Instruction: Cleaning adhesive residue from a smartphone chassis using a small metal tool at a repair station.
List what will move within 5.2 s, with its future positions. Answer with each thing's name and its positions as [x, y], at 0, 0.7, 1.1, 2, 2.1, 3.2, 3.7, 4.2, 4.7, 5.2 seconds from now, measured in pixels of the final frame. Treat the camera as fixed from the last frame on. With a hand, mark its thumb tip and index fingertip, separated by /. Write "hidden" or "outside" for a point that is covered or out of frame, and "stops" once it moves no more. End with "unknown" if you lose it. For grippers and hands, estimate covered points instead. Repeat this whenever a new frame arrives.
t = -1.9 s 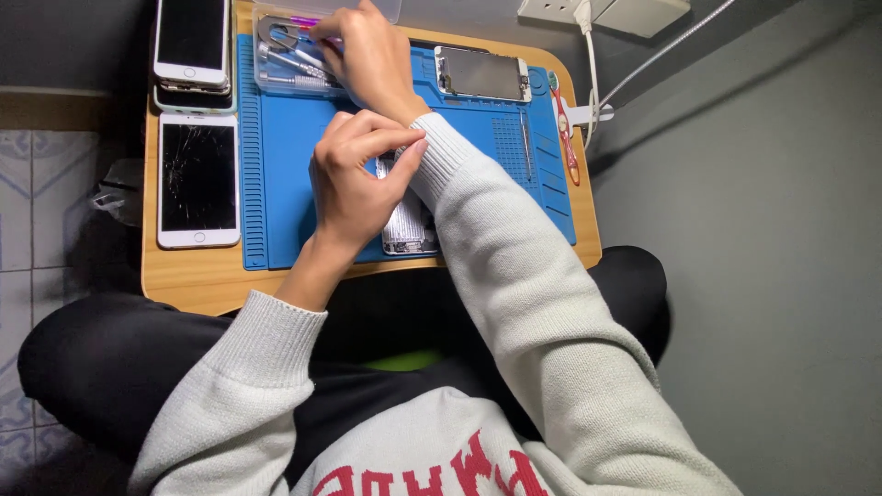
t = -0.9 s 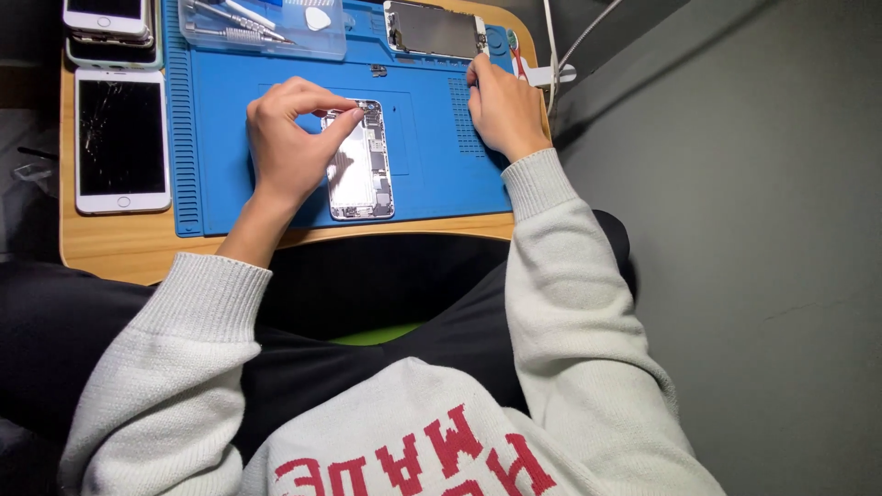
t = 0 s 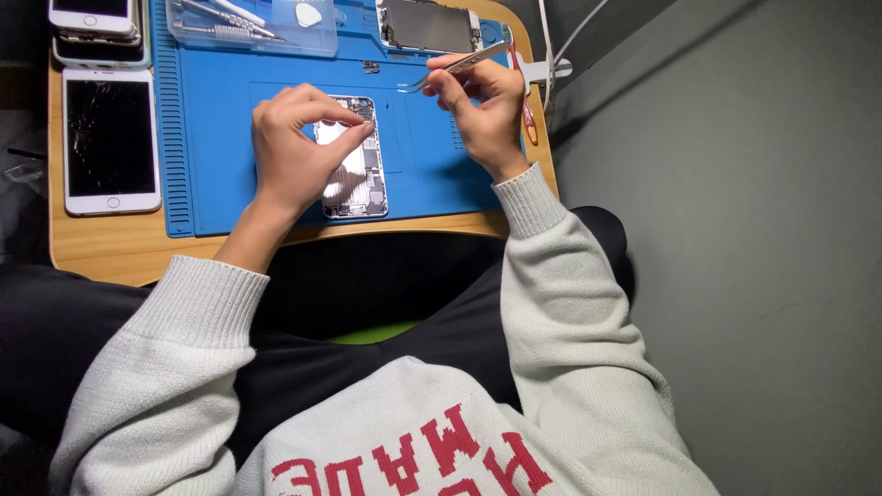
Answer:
curved metal tweezers: [456, 68] [433, 90] [427, 92] [451, 73] [446, 75] [429, 89] [425, 95] [410, 83] [414, 81] [436, 74]
left hand: [373, 122]/[361, 124] [383, 127]/[368, 128] [381, 129]/[371, 134] [362, 134]/[355, 114] [358, 134]/[351, 116] [357, 140]/[349, 125] stops
right hand: [433, 74]/[429, 66] [410, 98]/[407, 104] [403, 102]/[400, 111] [434, 75]/[430, 81] [430, 77]/[426, 83] [410, 92]/[409, 99] [408, 98]/[407, 98] [389, 90]/[391, 83] [394, 84]/[393, 84] [422, 76]/[421, 75]

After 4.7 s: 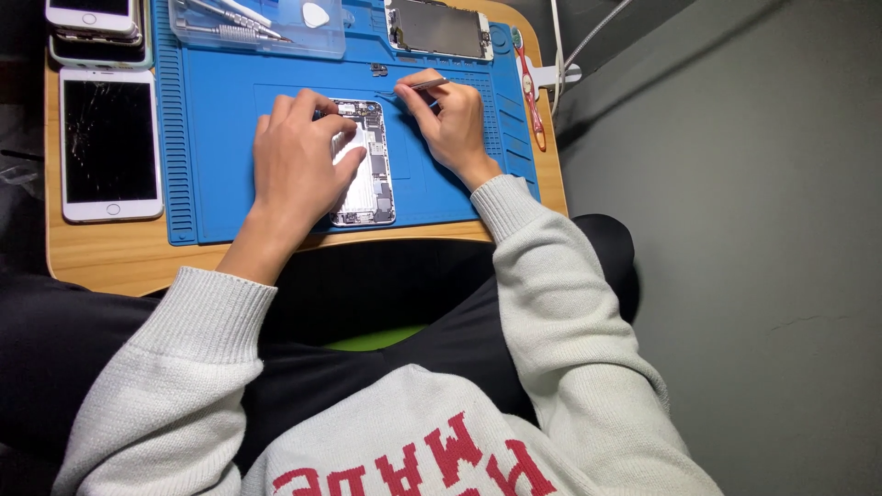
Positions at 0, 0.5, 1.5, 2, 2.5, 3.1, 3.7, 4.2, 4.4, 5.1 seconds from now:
curved metal tweezers: [420, 85] [442, 78] [442, 76] [477, 67] hidden hidden [482, 110] stops
left hand: [361, 148]/[352, 131] [361, 147]/[352, 133] [361, 147]/[352, 132] [360, 145]/[350, 128] [365, 148]/[350, 108] stops
right hand: [399, 88]/[398, 88] [427, 80]/[427, 78] [427, 77]/[428, 79] [459, 63]/[458, 65] [498, 83]/[496, 66] [483, 98]/[488, 73] [462, 91]/[457, 87] [355, 301]/[335, 298] [343, 298]/[324, 296] [393, 319]/[378, 316]

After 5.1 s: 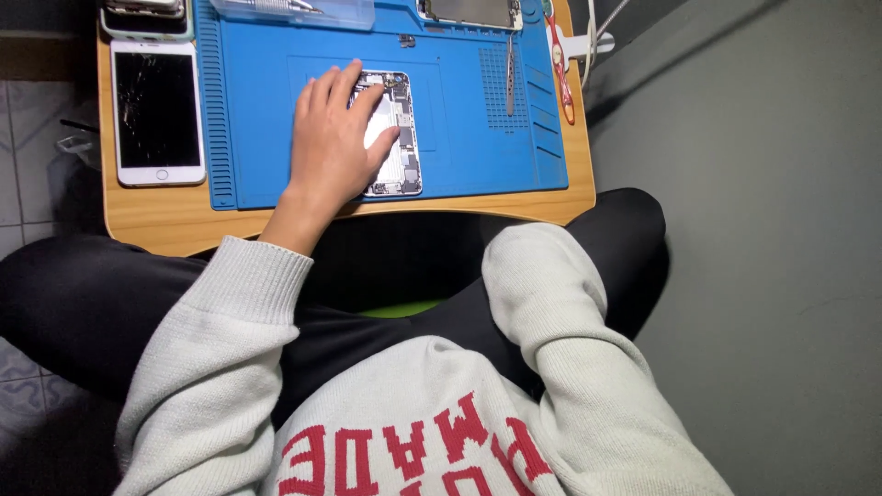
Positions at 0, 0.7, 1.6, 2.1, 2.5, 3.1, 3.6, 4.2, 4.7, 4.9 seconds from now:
left hand: [394, 128]/[378, 88] [394, 130]/[378, 90] [368, 114]/[339, 172] [113, 153]/[103, 232] [82, 260]/[93, 255] [27, 293]/[103, 262] [33, 302]/[102, 263] [41, 311]/[98, 267] [318, 120]/[311, 125] [352, 112]/[345, 109]
right hand: [417, 296]/[402, 293] [397, 269]/[386, 267] [457, 245]/[450, 272] [633, 193]/[612, 201] [627, 211]/[610, 211] [638, 217]/[614, 211] [636, 219]/[614, 211] [635, 215]/[612, 207] [629, 187]/[618, 191] [626, 184]/[612, 192]

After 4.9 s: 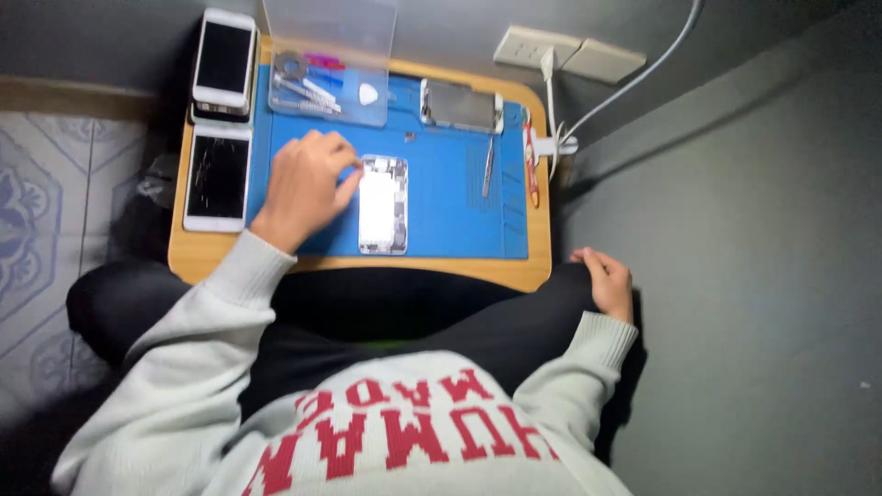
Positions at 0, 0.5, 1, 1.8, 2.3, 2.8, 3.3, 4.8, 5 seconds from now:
small blue screwdriver: [321, 77] [321, 77] [321, 77] [450, 157] [444, 159] [403, 142] [396, 146] [391, 155] [391, 153]
left hand: [358, 174]/[352, 172] [372, 190]/[372, 166] [379, 193]/[378, 167] [389, 199]/[383, 166] [392, 209]/[383, 171] stops
right hand: [586, 249]/[575, 254] [535, 205]/[529, 205] [342, 80]/[340, 75] [453, 157]/[455, 151] [444, 167]/[449, 146] [395, 153]/[409, 126] [391, 157]/[400, 131] [392, 153]/[388, 141] [385, 150]/[388, 140]

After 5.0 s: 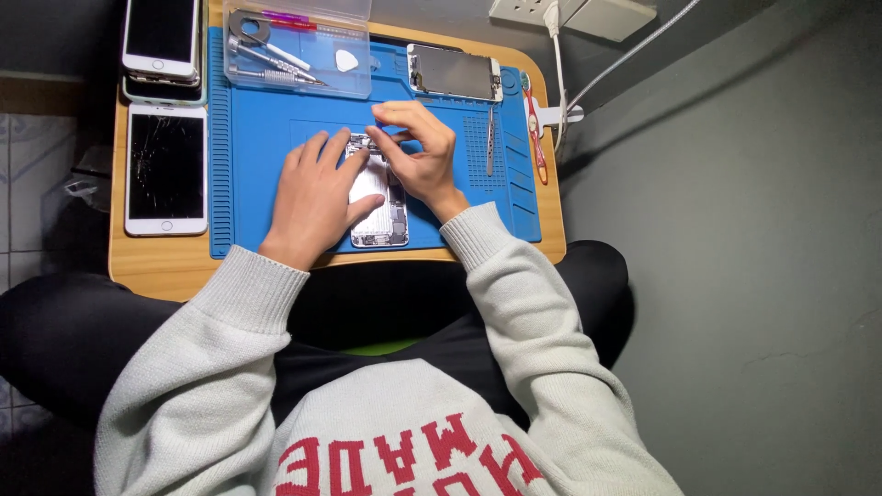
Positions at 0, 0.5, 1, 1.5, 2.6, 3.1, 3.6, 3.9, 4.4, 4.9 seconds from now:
small blue screwdriver: [376, 128] [375, 128] [372, 129] [371, 130] [393, 120] [394, 121] [395, 121] [385, 77] [289, 33] [297, 36]
left hand: [380, 195]/[363, 154] [382, 193]/[363, 153] [380, 196]/[365, 153] [382, 195]/[365, 153] [365, 158]/[362, 147] [362, 157]/[363, 158] [363, 158]/[358, 160] [362, 156]/[359, 158] [360, 149]/[360, 154] [369, 151]/[369, 151]
right hand: [368, 125]/[372, 112] [374, 124]/[367, 111] [371, 127]/[364, 112] [370, 130]/[365, 116] [391, 117]/[404, 93] [389, 119]/[400, 95] [390, 118]/[401, 93] [400, 61]/[406, 62] [309, 39]/[303, 36] [390, 54]/[385, 54]

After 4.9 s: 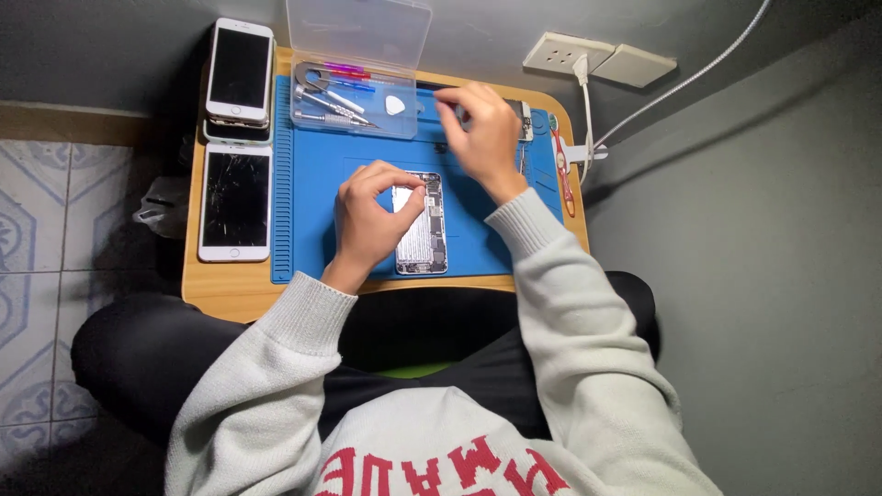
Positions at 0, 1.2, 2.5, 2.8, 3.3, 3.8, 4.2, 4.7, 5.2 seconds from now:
curved metal tweezers: [522, 160] [529, 148] [521, 168] [519, 175] [506, 183] [494, 183] stops
left hand: [421, 187]/[421, 187] [425, 191]/[421, 194] [438, 199]/[436, 201] [438, 201]/[437, 202] [440, 200]/[439, 201] [443, 206]/[444, 207] [444, 206]/[445, 209] [446, 211]/[447, 214] [434, 203]/[433, 200]
right hand: [440, 100]/[435, 100] [547, 141]/[523, 126] [494, 159]/[486, 149] [489, 166]/[475, 168] [474, 184]/[463, 193] [464, 186]/[451, 204] [463, 188]/[451, 208] [460, 192]/[454, 211] [466, 183]/[460, 202]

